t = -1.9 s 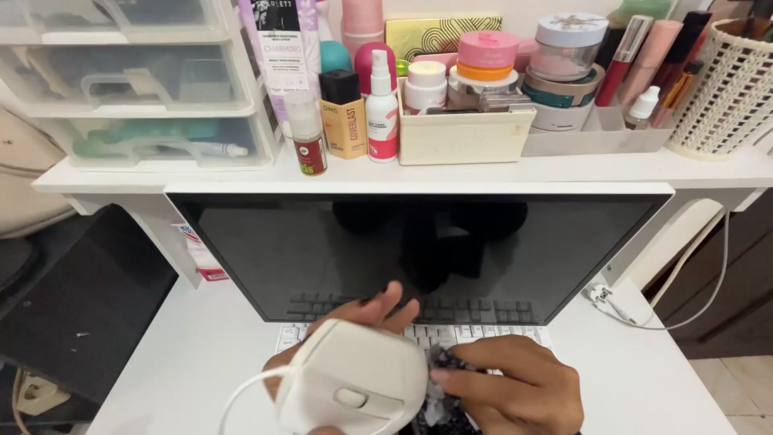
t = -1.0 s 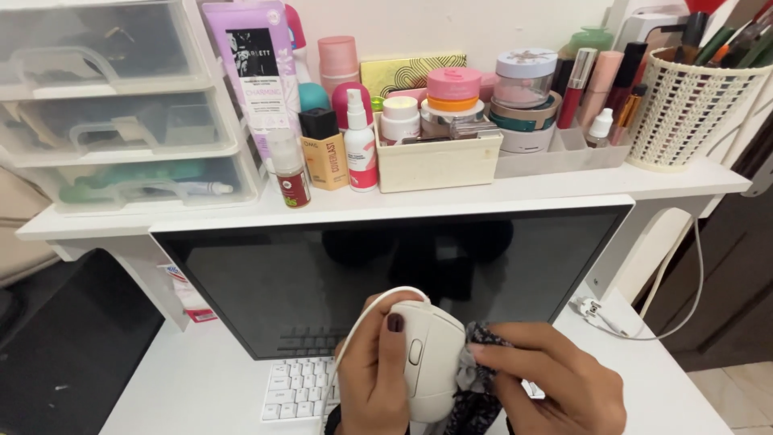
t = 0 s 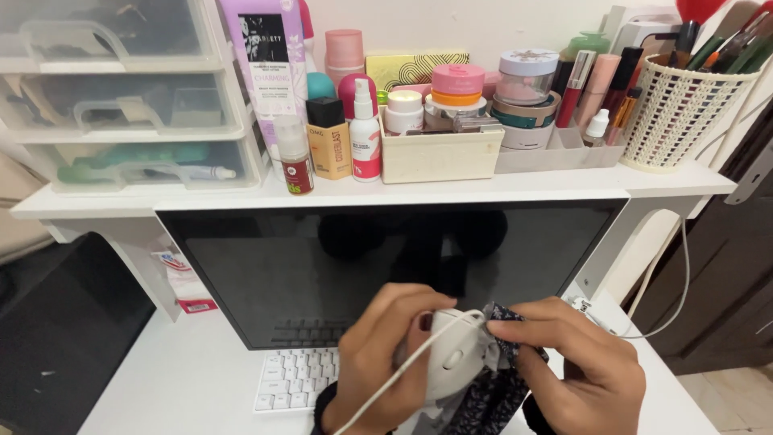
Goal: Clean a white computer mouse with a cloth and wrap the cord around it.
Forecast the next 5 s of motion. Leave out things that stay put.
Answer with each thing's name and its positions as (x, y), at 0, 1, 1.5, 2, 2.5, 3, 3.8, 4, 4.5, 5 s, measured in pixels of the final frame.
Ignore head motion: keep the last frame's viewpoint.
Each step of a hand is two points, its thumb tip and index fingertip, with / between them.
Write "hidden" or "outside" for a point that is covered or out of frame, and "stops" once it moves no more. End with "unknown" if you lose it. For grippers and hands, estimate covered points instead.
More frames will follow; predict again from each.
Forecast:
white wired computer mouse: (449, 354) (340, 302) (382, 311) (399, 313) (400, 315) (417, 307) (446, 305) (443, 300) (447, 314) (412, 341)
dark floral and grey cloth: (493, 384) (439, 365) (402, 377) (405, 372) (407, 379) (439, 370) (453, 354) (446, 356) (468, 325) (425, 370)
left hand: (424, 313)/(443, 297) (330, 282)/(292, 265) (344, 295)/(348, 272) (369, 298)/(381, 276) (372, 296)/(383, 274) (400, 299)/(412, 267) (426, 301)/(429, 258) (418, 300)/(423, 257) (440, 315)/(447, 274) (362, 339)/(379, 283)
right hand: (519, 352)/(503, 325) (412, 337)/(410, 303) (410, 353)/(405, 342) (410, 369)/(413, 353) (417, 375)/(422, 359) (450, 339)/(444, 322) (466, 318)/(468, 304) (454, 328)/(453, 318) (462, 335)/(465, 321) (418, 393)/(413, 375)

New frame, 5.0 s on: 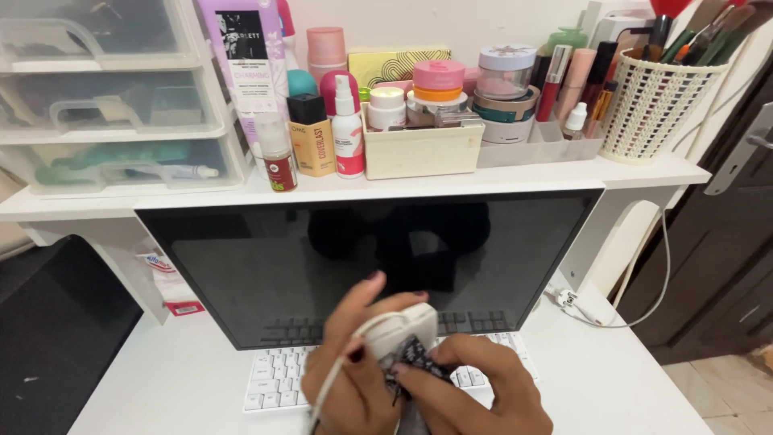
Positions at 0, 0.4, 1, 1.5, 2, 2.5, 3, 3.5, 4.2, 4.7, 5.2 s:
white wired computer mouse: (399, 335) (424, 325) (381, 315) (387, 319) (382, 367) (385, 327) (415, 328) (392, 298) (403, 298) (381, 332) (405, 331)
dark floral and grey cloth: (414, 365) (447, 363) (400, 398) (404, 387) (423, 357) (435, 355) (478, 298) (441, 337) (444, 336) (460, 356) (465, 358)
left hand: (349, 333)/(368, 278) (406, 308)/(417, 265) (333, 301)/(356, 258) (339, 297)/(359, 265) (297, 381)/(380, 310) (367, 337)/(347, 261) (399, 364)/(387, 263) (354, 315)/(370, 249) (403, 322)/(415, 258) (332, 350)/(362, 257) (358, 336)/(386, 256)
right hand: (408, 388)/(401, 369) (456, 328)/(465, 325) (407, 371)/(408, 356) (408, 363)/(411, 347) (400, 393)/(389, 312) (451, 313)/(427, 316) (508, 291)/(504, 250) (441, 366)/(440, 329) (449, 364)/(459, 335) (450, 384)/(471, 369) (474, 382)/(483, 351)

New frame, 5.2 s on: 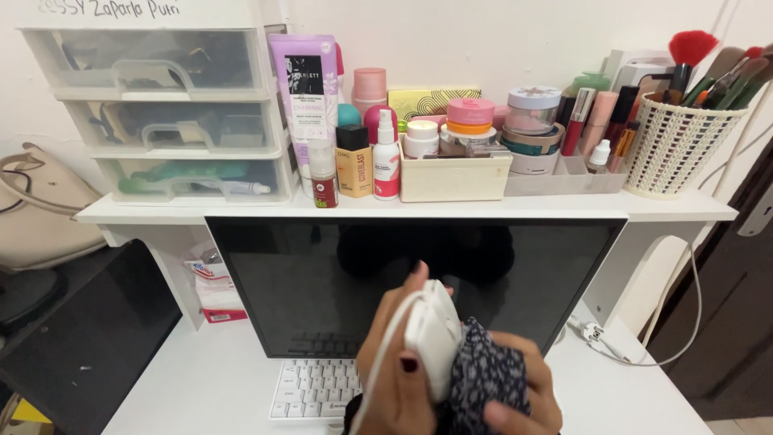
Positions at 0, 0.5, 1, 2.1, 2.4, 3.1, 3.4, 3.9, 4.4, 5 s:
white wired computer mouse: (434, 338) (443, 344) (434, 319) (388, 334) (401, 316) (433, 320) (368, 306) (341, 345) (415, 361) (392, 331)
dark floral and grey cloth: (486, 377) (492, 380) (464, 379) (446, 355) (440, 348) (465, 363) (405, 363) (397, 351) (408, 355) (427, 364)
left hand: (394, 336)/(417, 273) (416, 353)/(434, 278) (404, 322)/(420, 265) (338, 339)/(351, 267) (381, 325)/(381, 260) (435, 319)/(417, 271) (372, 303)/(353, 263) (272, 312)/(315, 293) (428, 384)/(414, 329) (427, 372)/(375, 282)
right hand: (494, 402)/(503, 371) (494, 390)/(499, 364) (461, 421)/(475, 369) unknown

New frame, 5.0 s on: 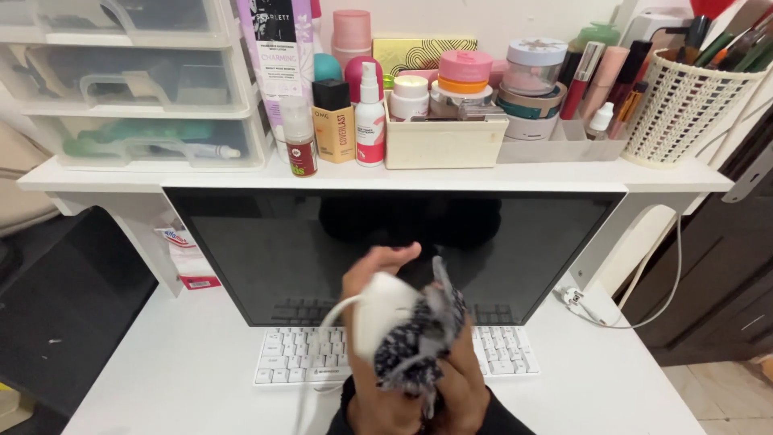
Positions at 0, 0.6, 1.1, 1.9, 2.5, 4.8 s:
white wired computer mouse: (386, 317) (489, 369) (420, 300) (430, 330) (457, 359) (402, 321)
dark floral and grey cloth: (423, 341) (513, 306) (436, 355) (497, 371) (538, 343) (455, 321)
left hand: (429, 365)/(366, 259) (502, 358)/(482, 263) (394, 289)/(415, 248) (468, 377)/(409, 273) (496, 418)/(439, 292) (364, 322)/(364, 267)
right hand: (418, 382)/(426, 344) (542, 341)/(534, 314) (488, 413)/(490, 375) (483, 355)/(506, 336) (571, 349)/(558, 313) (389, 412)/(429, 360)

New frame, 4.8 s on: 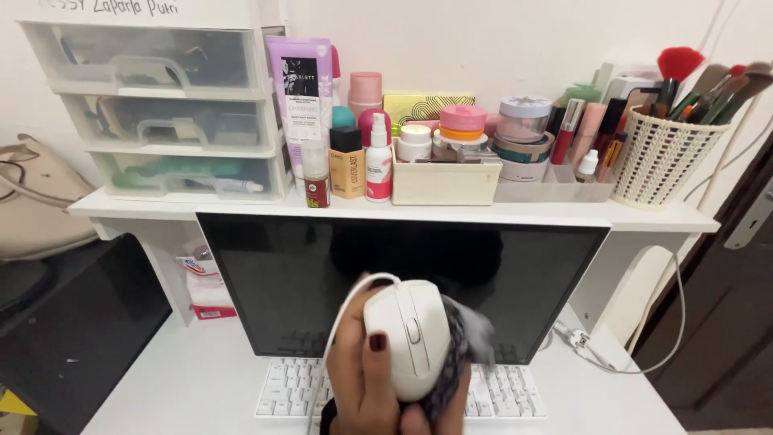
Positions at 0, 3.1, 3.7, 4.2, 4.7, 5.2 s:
white wired computer mouse: (408, 340) (440, 361) (443, 344) (442, 338) (410, 360) (401, 362)
dark floral and grey cloth: (459, 353) hidden (509, 381) (468, 409) outside outside
left hand: (375, 338)/(376, 291) (440, 387)/(440, 318) (465, 374)/(443, 309) (460, 369)/(435, 297) (429, 374)/(416, 327) (420, 401)/(411, 333)

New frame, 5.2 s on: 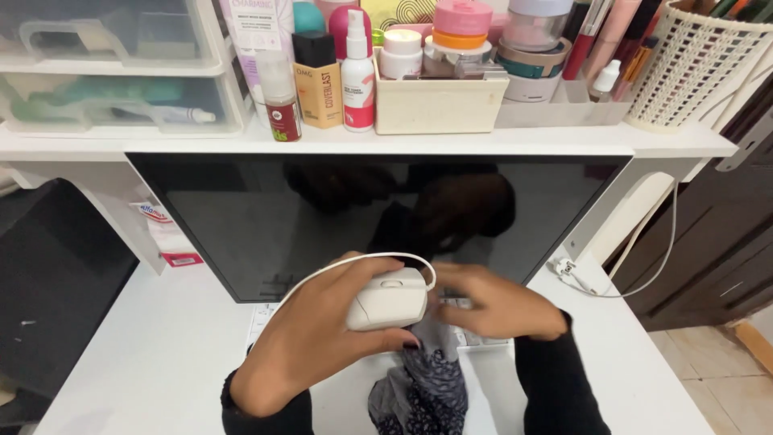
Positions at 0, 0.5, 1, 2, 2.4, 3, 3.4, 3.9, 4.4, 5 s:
white wired computer mouse: (388, 302) (392, 290) (393, 291) (398, 295) (394, 293) (396, 291) stops
dark floral and grey cloth: (420, 384) (458, 337) (440, 346) (432, 360) (427, 358) (428, 354) (427, 353) (426, 358) stops
left hand: (410, 342)/(398, 269) (423, 336)/(396, 242) (428, 333)/(399, 247) (436, 334)/(399, 248) (431, 328)/(394, 245) (431, 326)/(395, 248) (433, 322)/(399, 248) (432, 321)/(399, 247) (432, 321)/(396, 253) (434, 314)/(399, 253)
right hand: (438, 321)/(431, 308) (482, 246)/(487, 245) (460, 304)/(445, 288) (454, 283)/(483, 288) (455, 289)/(477, 282) (464, 285)/(461, 283) (459, 284)/(461, 283) (456, 287)/(467, 279) (449, 286)/(464, 278) (450, 289)/(466, 283)

